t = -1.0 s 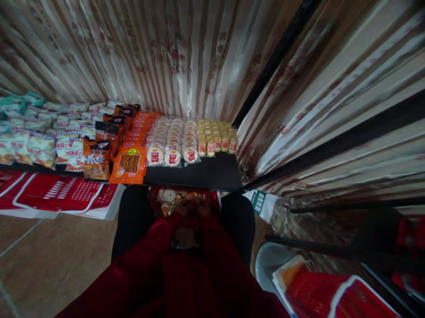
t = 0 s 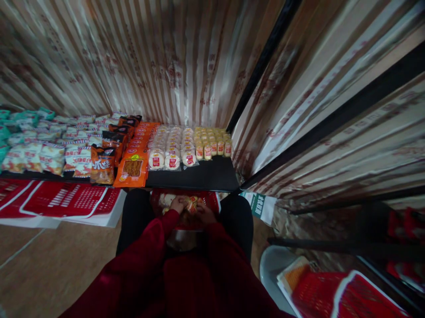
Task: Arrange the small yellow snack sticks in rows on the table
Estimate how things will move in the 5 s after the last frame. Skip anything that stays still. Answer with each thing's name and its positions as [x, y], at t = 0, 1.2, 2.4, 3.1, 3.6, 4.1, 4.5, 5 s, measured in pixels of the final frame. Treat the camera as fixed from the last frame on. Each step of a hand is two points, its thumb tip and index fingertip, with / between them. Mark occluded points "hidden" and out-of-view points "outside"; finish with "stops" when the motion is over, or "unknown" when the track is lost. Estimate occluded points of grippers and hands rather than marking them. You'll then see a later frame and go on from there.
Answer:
small yellow snack stick: [192, 205] [202, 196] [216, 174] [220, 162] [218, 154] [216, 150] [218, 152] [210, 151]
left hand: [189, 203]/[186, 199] [199, 194]/[197, 192] [211, 179]/[213, 173] [215, 168]/[217, 162] [217, 161]/[218, 155] [216, 161]/[219, 155] [214, 152]/[217, 146] [210, 135]/[210, 129]
right hand: [194, 213]/[192, 205] [203, 202]/[204, 198] [217, 179]/[216, 176] [222, 168]/[221, 163] [220, 160]/[221, 156] [219, 158]/[219, 155] [224, 150]/[226, 146] [214, 132]/[216, 127]

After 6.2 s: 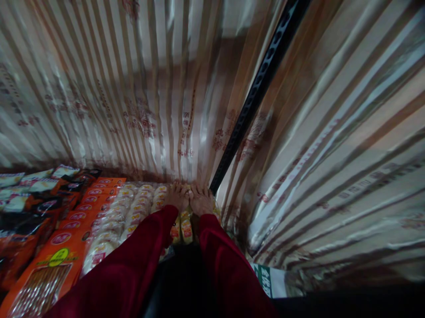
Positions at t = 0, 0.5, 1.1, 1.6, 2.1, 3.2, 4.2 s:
left hand: [187, 194]/[186, 185] [187, 196]/[186, 188] [200, 207]/[198, 196] [200, 207]/[199, 195] [202, 212]/[200, 199] [173, 223]/[170, 205] [138, 198]/[138, 187]
right hand: [190, 192]/[192, 184] [190, 193]/[191, 186] [208, 206]/[211, 197] [208, 207]/[211, 198] [209, 207]/[211, 198] [180, 215]/[183, 200] [141, 196]/[144, 189]

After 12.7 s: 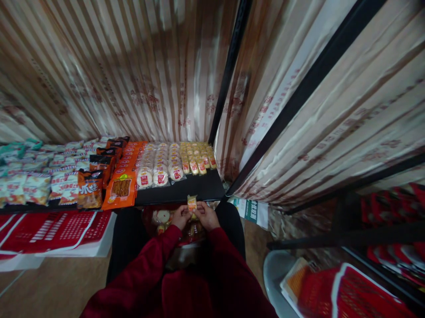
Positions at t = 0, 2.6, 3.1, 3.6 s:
small yellow snack stick: [192, 206] [211, 165] stops
left hand: [195, 213]/[192, 209] [213, 171]/[213, 168] [213, 173]/[214, 167] [211, 172]/[211, 168]
right hand: [194, 210]/[194, 205] [212, 174]/[214, 166] unknown

